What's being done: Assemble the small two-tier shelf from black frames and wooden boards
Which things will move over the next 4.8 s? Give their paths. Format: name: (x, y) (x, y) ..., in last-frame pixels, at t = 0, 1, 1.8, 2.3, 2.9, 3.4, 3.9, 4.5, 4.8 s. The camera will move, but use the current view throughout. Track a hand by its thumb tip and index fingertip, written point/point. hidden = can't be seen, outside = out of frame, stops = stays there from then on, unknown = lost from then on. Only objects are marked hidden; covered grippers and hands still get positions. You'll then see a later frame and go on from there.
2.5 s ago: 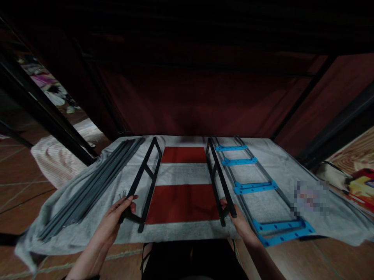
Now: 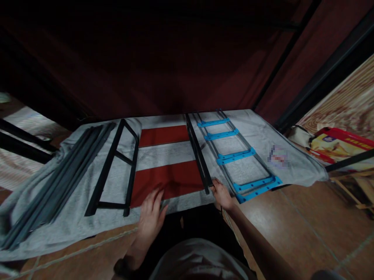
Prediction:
left hand: (165, 205)/(163, 192) (182, 171)/(178, 161) (181, 166)/(179, 165) stops

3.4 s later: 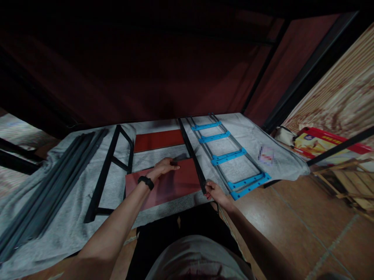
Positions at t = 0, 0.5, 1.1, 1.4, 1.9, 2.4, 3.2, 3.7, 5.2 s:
wide red-brown wooden board: (165, 183) (164, 182) (164, 183) (164, 183) (159, 189) (159, 189) (156, 197) stops
left hand: (178, 168)/(174, 167) (179, 168)/(175, 168) (179, 168)/(175, 167) (179, 168)/(175, 168) (178, 175)/(175, 171) (179, 176)/(182, 170) (192, 186)/(198, 173) (199, 184)/(208, 172) (197, 181)/(206, 169)
right hand: (205, 185)/(205, 189) (205, 185)/(205, 190) (206, 187)/(205, 190) (206, 187)/(205, 191) (206, 189)/(203, 191) (202, 183)/(200, 179) (202, 187)/(198, 186) (206, 189)/(199, 181) (205, 186)/(203, 189)

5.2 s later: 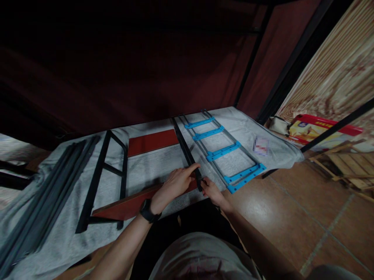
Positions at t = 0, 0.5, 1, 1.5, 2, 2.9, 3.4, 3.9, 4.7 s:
wide red-brown wooden board: (148, 200) (147, 200) (147, 201) (147, 201) (148, 201) (147, 202) (145, 206) (159, 201) (157, 199)
left hand: (190, 179)/(199, 166) (190, 179)/(199, 167) (190, 180)/(199, 167) (191, 180)/(199, 168) (192, 182)/(200, 170) (190, 184)/(196, 164) (136, 221)/(142, 211) (84, 212)/(84, 211) (84, 211)/(81, 205)
right hand: (201, 183)/(200, 186) (201, 184)/(200, 187) (201, 184)/(200, 186) (202, 184)/(200, 186) (202, 186)/(198, 186) (200, 179)/(198, 166) (196, 185)/(193, 179) (195, 184)/(193, 177) (194, 182)/(191, 176)

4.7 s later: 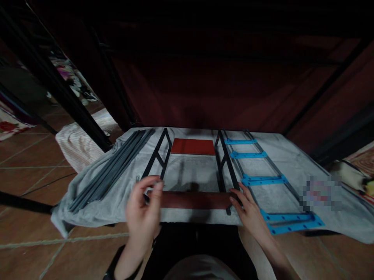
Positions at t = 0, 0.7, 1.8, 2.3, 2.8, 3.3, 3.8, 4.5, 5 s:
black metal side frame: (226, 167) (232, 165) (234, 167) (235, 167) (238, 166) (237, 168) (234, 166) (232, 165) (231, 165)
small dark screw: (159, 181) (234, 188) (249, 200) (250, 198) (247, 193) (245, 195) (245, 195) hidden hidden
left hand: (158, 184)/(156, 179) (231, 192)/(236, 184) (242, 205)/(243, 192) (241, 203)/(241, 187) (235, 201)/(238, 186) (229, 196)/(231, 192) (230, 196)/(232, 194) stops
right hand: (233, 200)/(229, 191) (240, 195)/(235, 186) (255, 193)/(252, 194) (258, 195)/(252, 196) (253, 192)/(245, 193) (249, 192)/(245, 198) (249, 192)/(242, 193) (246, 192)/(244, 201) (246, 191)/(244, 201)

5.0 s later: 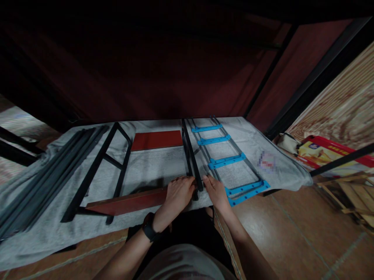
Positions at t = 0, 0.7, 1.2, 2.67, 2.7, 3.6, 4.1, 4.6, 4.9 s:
left hand: (191, 186)/(194, 185) (192, 187)/(195, 183) (191, 186)/(194, 183) (191, 186)/(194, 184) (191, 186)/(194, 184) (192, 187)/(194, 183) (191, 189)/(193, 183) (163, 212)/(169, 197) (33, 238)/(37, 225)
right hand: (204, 178)/(204, 188) (203, 179)/(203, 186) (203, 177)/(204, 187) (203, 180)/(202, 184) (202, 180)/(201, 184) (202, 180)/(203, 185) (201, 179)/(204, 186) (200, 183)/(198, 177) (167, 198)/(162, 191)

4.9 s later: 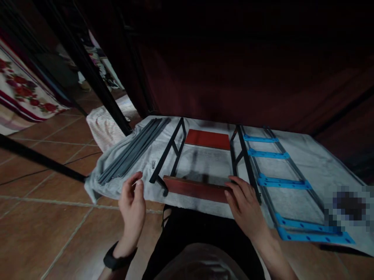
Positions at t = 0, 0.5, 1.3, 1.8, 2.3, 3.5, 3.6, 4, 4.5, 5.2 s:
left hand: (143, 183)/(142, 176) (164, 187)/(165, 187) (161, 188)/(164, 188) (165, 190)/(165, 191) (166, 189)/(165, 192) (167, 188)/(165, 192) (166, 190)/(165, 191) stops
right hand: (229, 194)/(223, 186) (194, 190)/(189, 181) (164, 186)/(159, 182) (165, 187)/(160, 181) (166, 186)/(161, 180) (167, 184)/(160, 179) (168, 185)/(160, 180) (166, 185)/(161, 181) stops

